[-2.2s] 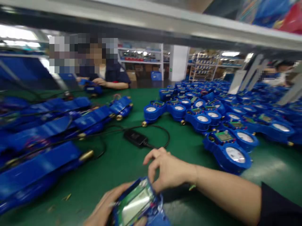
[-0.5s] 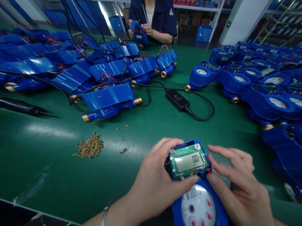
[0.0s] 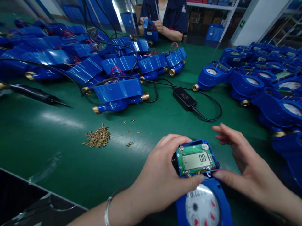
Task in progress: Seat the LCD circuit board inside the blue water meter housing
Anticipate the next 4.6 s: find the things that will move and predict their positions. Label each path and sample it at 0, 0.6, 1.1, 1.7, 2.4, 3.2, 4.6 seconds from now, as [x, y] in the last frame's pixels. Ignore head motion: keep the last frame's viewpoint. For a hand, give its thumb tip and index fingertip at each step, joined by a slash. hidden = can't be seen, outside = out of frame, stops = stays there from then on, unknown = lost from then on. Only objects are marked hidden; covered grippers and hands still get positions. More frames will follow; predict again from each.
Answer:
green LCD circuit board: [195, 160] [199, 164] [199, 166] [197, 164] [197, 164] [198, 161] [205, 158]
blue water meter housing: [200, 188] [199, 196] [195, 191] [192, 188] [196, 190] [199, 191] [204, 193]
left hand: [202, 178]/[195, 145] [206, 185]/[197, 149] [199, 205]/[186, 146] [187, 171]/[184, 151] [189, 167]/[185, 150] [190, 164]/[186, 149] [201, 192]/[187, 134]
right hand: [214, 172]/[216, 135] [207, 185]/[194, 147] [206, 179]/[196, 147] [206, 176]/[196, 147] [210, 182]/[195, 145] [202, 179]/[195, 144] [208, 181]/[214, 138]

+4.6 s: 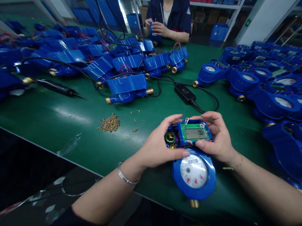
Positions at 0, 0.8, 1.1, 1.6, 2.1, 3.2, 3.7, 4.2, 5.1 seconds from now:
green LCD circuit board: [195, 133] [197, 134] [195, 136] [194, 136] [193, 136] [193, 139] [192, 140] [189, 140] [190, 141]
blue water meter housing: [192, 157] [193, 160] [193, 160] [192, 157] [191, 157] [188, 162] [186, 163] [185, 160] [183, 152]
left hand: [191, 157]/[182, 117] [193, 148]/[189, 110] [191, 146]/[191, 119] [184, 139]/[187, 123] [182, 139]/[185, 125] [183, 144]/[184, 131] [170, 147]/[184, 134] [177, 153]/[181, 135] [183, 142]/[180, 135]
right hand: [195, 147]/[203, 118] [197, 147]/[205, 123] [194, 154]/[200, 124] [191, 151]/[190, 121] [192, 153]/[190, 121] [188, 152]/[188, 127] [188, 153]/[188, 128] [190, 155]/[188, 129] [194, 161]/[191, 133]

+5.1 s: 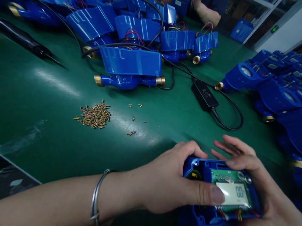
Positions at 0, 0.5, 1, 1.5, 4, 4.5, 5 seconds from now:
green LCD circuit board: [231, 191] [231, 178] [231, 175] [230, 174] hidden hidden [223, 189]
blue water meter housing: [218, 210] [228, 216] [232, 218] [232, 217] hidden hidden [208, 221]
left hand: [232, 205]/[207, 167] [224, 178]/[204, 157] [226, 179]/[204, 155] [220, 176]/[202, 155] unknown
right hand: outside/[227, 169] outside/[239, 156] [255, 210]/[246, 153] [260, 192]/[244, 152] unknown

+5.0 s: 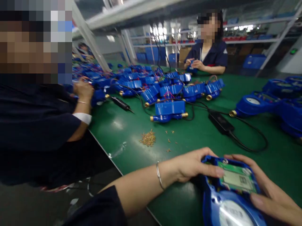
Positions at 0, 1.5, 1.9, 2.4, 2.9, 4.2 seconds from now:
green LCD circuit board: [237, 179] [238, 170] [238, 170] [238, 170] [236, 169] [231, 165]
blue water meter housing: [229, 201] [235, 192] [236, 193] [235, 192] [235, 193] [234, 195]
left hand: [230, 181]/[221, 167] [230, 168]/[222, 159] [230, 168]/[222, 158] [230, 168]/[223, 158] [234, 188]/[224, 147] [232, 182]/[222, 149]
right hand: [253, 194]/[233, 158] [240, 182]/[236, 156] [240, 180]/[235, 156] [236, 178]/[235, 156] [234, 178]/[232, 157] [239, 193]/[236, 144]

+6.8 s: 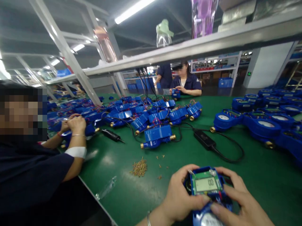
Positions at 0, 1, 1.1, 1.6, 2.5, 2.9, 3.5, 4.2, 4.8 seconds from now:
green LCD circuit board: [206, 183] [215, 184] [215, 184] [216, 184] [214, 185] [217, 185] [216, 185] [216, 185] [214, 183]
blue water meter housing: [210, 208] [223, 215] [222, 214] [222, 214] [218, 217] [220, 217] [220, 215] [221, 214] [220, 211]
left hand: [210, 204]/[200, 170] [222, 209]/[207, 167] [225, 208]/[208, 167] [226, 205]/[210, 168] [223, 205]/[209, 170] [224, 204]/[208, 169] [224, 205]/[207, 168] [223, 204]/[209, 170] [217, 199]/[208, 168]
right hand: [212, 207]/[208, 192] [216, 205]/[211, 198] [215, 203]/[209, 194] [240, 202]/[234, 195] [230, 203]/[217, 197] [228, 204]/[233, 178] [216, 199]/[215, 186] [215, 195]/[214, 188] [236, 204]/[234, 178]

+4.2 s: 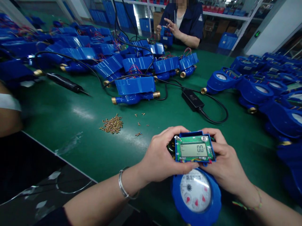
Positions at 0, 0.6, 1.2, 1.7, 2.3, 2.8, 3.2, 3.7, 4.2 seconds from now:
blue water meter housing: [194, 176] [195, 174] [195, 171] [197, 171] [197, 169] [195, 171] [195, 171] [193, 169] [191, 170]
left hand: [199, 167]/[191, 135] [193, 161]/[189, 133] [189, 157]/[184, 130] [191, 156]/[186, 131] [195, 156]/[187, 131] [195, 158]/[188, 133] stops
right hand: [191, 159]/[191, 151] [212, 167]/[217, 144] [204, 161]/[198, 145] [206, 155]/[217, 132] [208, 154]/[208, 142] [213, 158]/[207, 150] [212, 157]/[206, 158] [209, 150]/[208, 153] [208, 151]/[205, 134]

